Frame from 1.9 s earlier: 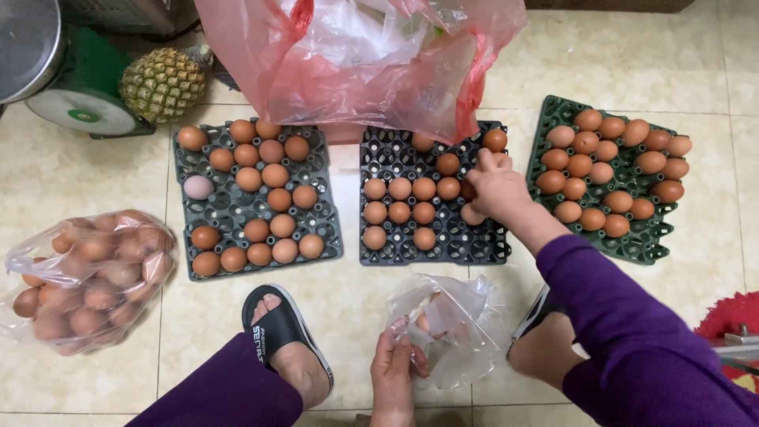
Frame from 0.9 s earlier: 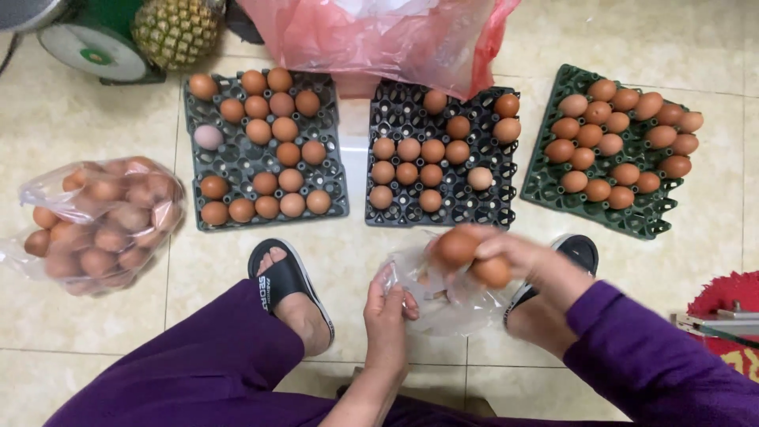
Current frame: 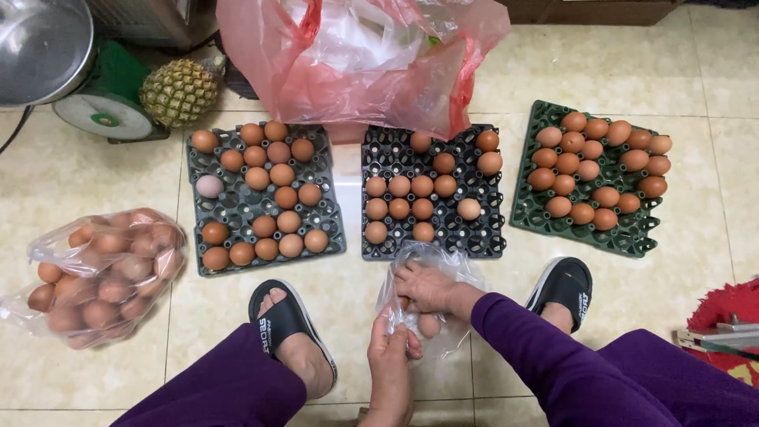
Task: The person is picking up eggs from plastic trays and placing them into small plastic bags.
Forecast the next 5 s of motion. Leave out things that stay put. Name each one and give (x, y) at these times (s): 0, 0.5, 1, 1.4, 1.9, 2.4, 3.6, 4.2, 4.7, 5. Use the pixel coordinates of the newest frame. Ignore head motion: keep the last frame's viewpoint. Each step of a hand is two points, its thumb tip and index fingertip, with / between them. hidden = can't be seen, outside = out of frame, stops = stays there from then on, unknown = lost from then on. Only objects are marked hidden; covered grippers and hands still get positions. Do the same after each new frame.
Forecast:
small clear plastic bag: (429, 302) (431, 294) (429, 294) (429, 295) (426, 286) (424, 280) (428, 307) (427, 296) (424, 293) (421, 285)
pale brown egg: (468, 209) (468, 209) (462, 207) (468, 180) (476, 166) hidden hidden hidden hidden hidden
brown egg: (444, 163) (444, 163) (444, 163) (444, 163) (459, 143) hidden hidden hidden hidden hidden
brown egg: (420, 141) (420, 141) (420, 141) (420, 141) (420, 141) (420, 141) (420, 141) (420, 141) (426, 139) (437, 175)
left hand: (402, 329)/(401, 302) (401, 328)/(397, 302) (396, 332)/(390, 308) (402, 335)/(393, 309) (400, 326)/(391, 302) (399, 316)/(393, 294) (400, 348)/(396, 319) (405, 333)/(402, 316) (404, 330)/(400, 311) (398, 323)/(394, 305)
right hand: (410, 303)/(404, 295) (441, 256)/(437, 243) (469, 215)/(464, 194) (456, 156)/(458, 160) (465, 144)/(461, 130) (441, 174)/(441, 168) (398, 339)/(404, 343) (428, 166)/(435, 158) (440, 126)/(430, 129) (421, 163)/(423, 163)

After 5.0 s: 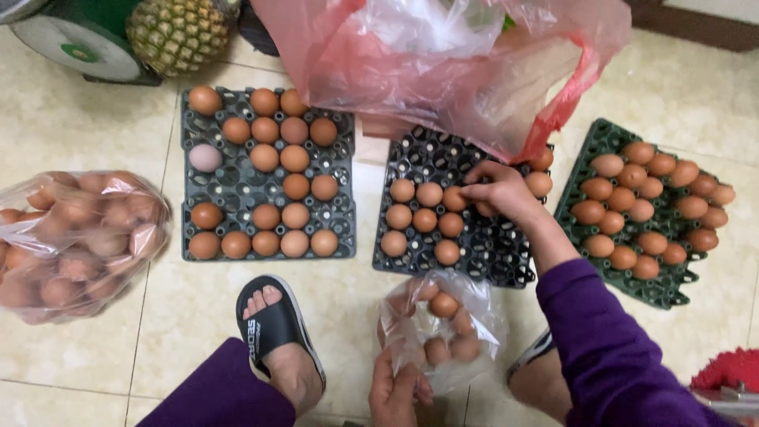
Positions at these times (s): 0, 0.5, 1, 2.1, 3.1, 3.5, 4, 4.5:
small clear plastic bag: (441, 330) (441, 341) (438, 344) (434, 355) (442, 357) stops
brown egg: (485, 205) (493, 224) (502, 244) hidden hidden hidden hidden hidden
brown egg: (455, 198) (471, 204) (487, 210) hidden hidden hidden hidden hidden
brown egg: (451, 224) (451, 224) (451, 224) (415, 356) hidden hidden hidden hidden
brown egg: (429, 195) (456, 205) hidden hidden hidden hidden hidden hidden
left hand: (409, 371)/(406, 345) (396, 376)/(396, 353) (392, 370)/(396, 350) (388, 379)/(387, 347) (380, 367)/(375, 341) (385, 371)/(380, 342) stops
right hand: (471, 188)/(471, 186) (460, 220)/(455, 197) (480, 229)/(473, 204) (424, 374)/(418, 345) (400, 364)/(408, 328) (419, 361)/(419, 332) (424, 356)/(427, 328) (448, 358)/(449, 333)

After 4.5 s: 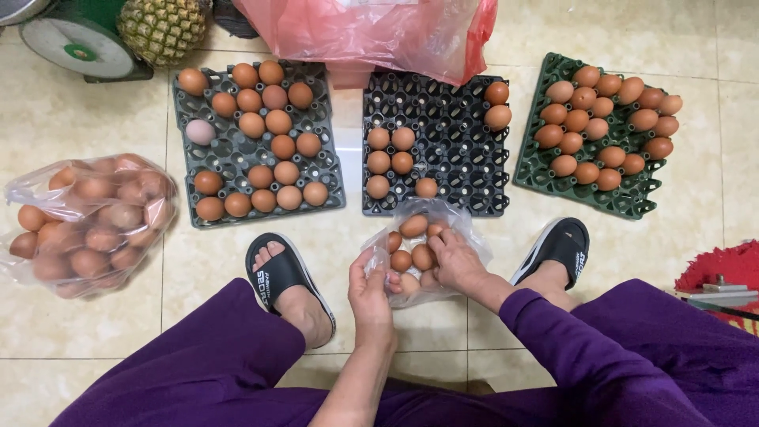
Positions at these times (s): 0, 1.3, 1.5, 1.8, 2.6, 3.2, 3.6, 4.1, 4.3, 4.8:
brown egg: (426, 187) (426, 187) (424, 187) (439, 174) (440, 140) hidden hidden hidden hidden hidden
brown egg: (403, 139) (403, 139) (403, 139) (403, 139) (418, 116) hidden hidden hidden hidden hidden
brown egg: (402, 163) (402, 163) (402, 163) (402, 163) (402, 163) (406, 166) (403, 255) hidden hidden hidden
left hand: (378, 267)/(370, 247) (384, 273)/(384, 251) (387, 271)/(389, 251) (385, 262)/(392, 253) (385, 266)/(387, 250) (378, 266)/(385, 241) (377, 272)/(372, 251) (382, 280)/(378, 256) (380, 279)/(374, 255) (373, 272)/(369, 248)
right hand: (436, 269)/(434, 247) (466, 236)/(469, 231) (427, 190)/(428, 177) (437, 172)/(433, 158) (420, 117)/(409, 93) (410, 174)/(410, 155) (408, 269)/(395, 244) (380, 247)/(383, 230) (385, 258)/(382, 238) (410, 191)/(402, 177)

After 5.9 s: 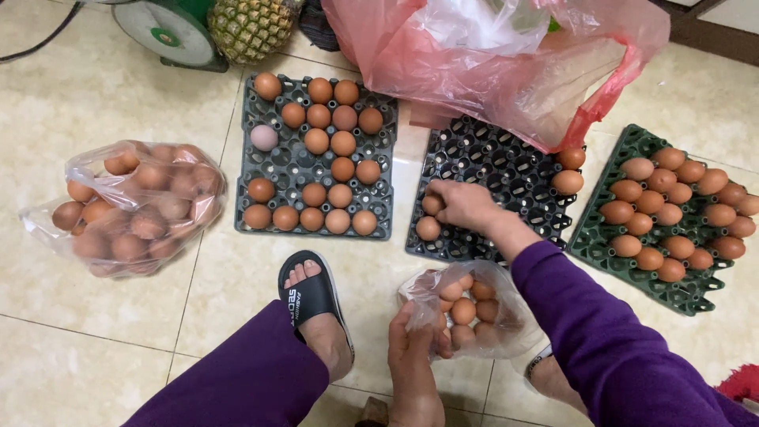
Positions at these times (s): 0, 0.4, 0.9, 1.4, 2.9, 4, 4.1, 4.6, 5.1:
small clear plastic bag: (468, 311) (465, 312) (459, 319) (463, 333) (451, 343) (472, 336) (467, 333) (478, 341) (469, 332)
brown egg: (465, 204) (483, 224) hidden hidden hidden hidden hidden hidden hidden
brown egg: (433, 204) (465, 194) hidden hidden hidden hidden hidden hidden hidden
brown egg: (428, 228) (428, 228) (428, 226) (459, 310) hidden hidden hidden hidden hidden
left hand: (426, 330)/(416, 302) (427, 333)/(416, 304) (427, 336)/(422, 300) (419, 337)/(390, 302) (405, 353)/(390, 314) (422, 341)/(400, 307) (421, 342)/(399, 307) (424, 343)/(405, 308) (427, 346)/(406, 310)
right hand: (435, 209)/(432, 196) (469, 211)/(458, 180) (429, 225)/(434, 217) (455, 327)/(454, 301) (490, 326)/(496, 308) (520, 314)/(529, 300) (529, 307)/(531, 299) (551, 300)/(550, 294) (500, 301)/(515, 291)

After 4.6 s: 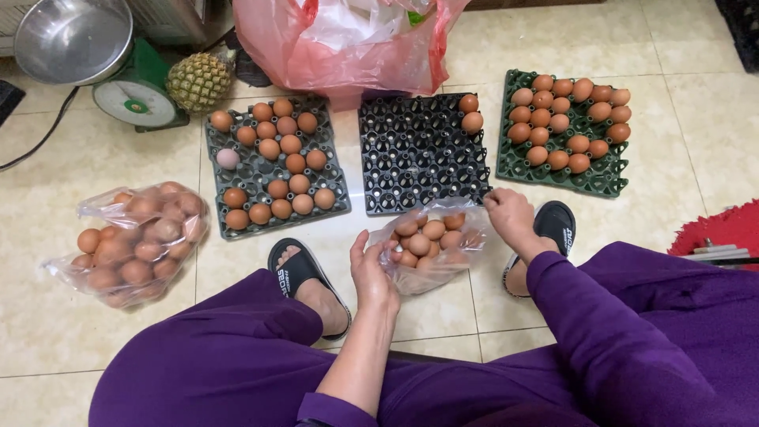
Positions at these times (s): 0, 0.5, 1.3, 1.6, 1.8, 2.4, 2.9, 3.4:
small clear plastic bag: (432, 246) (426, 246) (426, 244) (422, 242) (427, 238) (431, 239) (434, 240) (457, 238)
left hand: (379, 244)/(363, 231) (382, 244)/(364, 231) (387, 243)/(370, 229) (386, 243)/(368, 229) (385, 242)/(369, 228) (384, 242)/(367, 227) (388, 240)/(371, 225) (407, 197)/(396, 182)
right hand: (481, 203)/(482, 202) (452, 225)/(463, 215) (439, 218)/(458, 212) (453, 201)/(456, 203) (459, 200)/(456, 203) (464, 173)/(473, 169) (489, 196)/(486, 165) (525, 174)/(511, 153)

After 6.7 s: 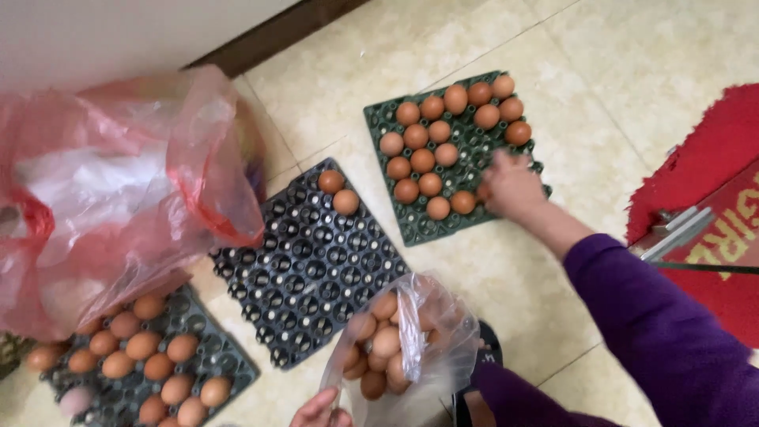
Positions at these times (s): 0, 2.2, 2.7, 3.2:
small clear plastic bag: (401, 350) hidden (395, 333) (399, 330)
right hand: (492, 190)/(492, 183) (400, 309)/(399, 306) (462, 204)/(449, 163) (457, 161)/(451, 167)

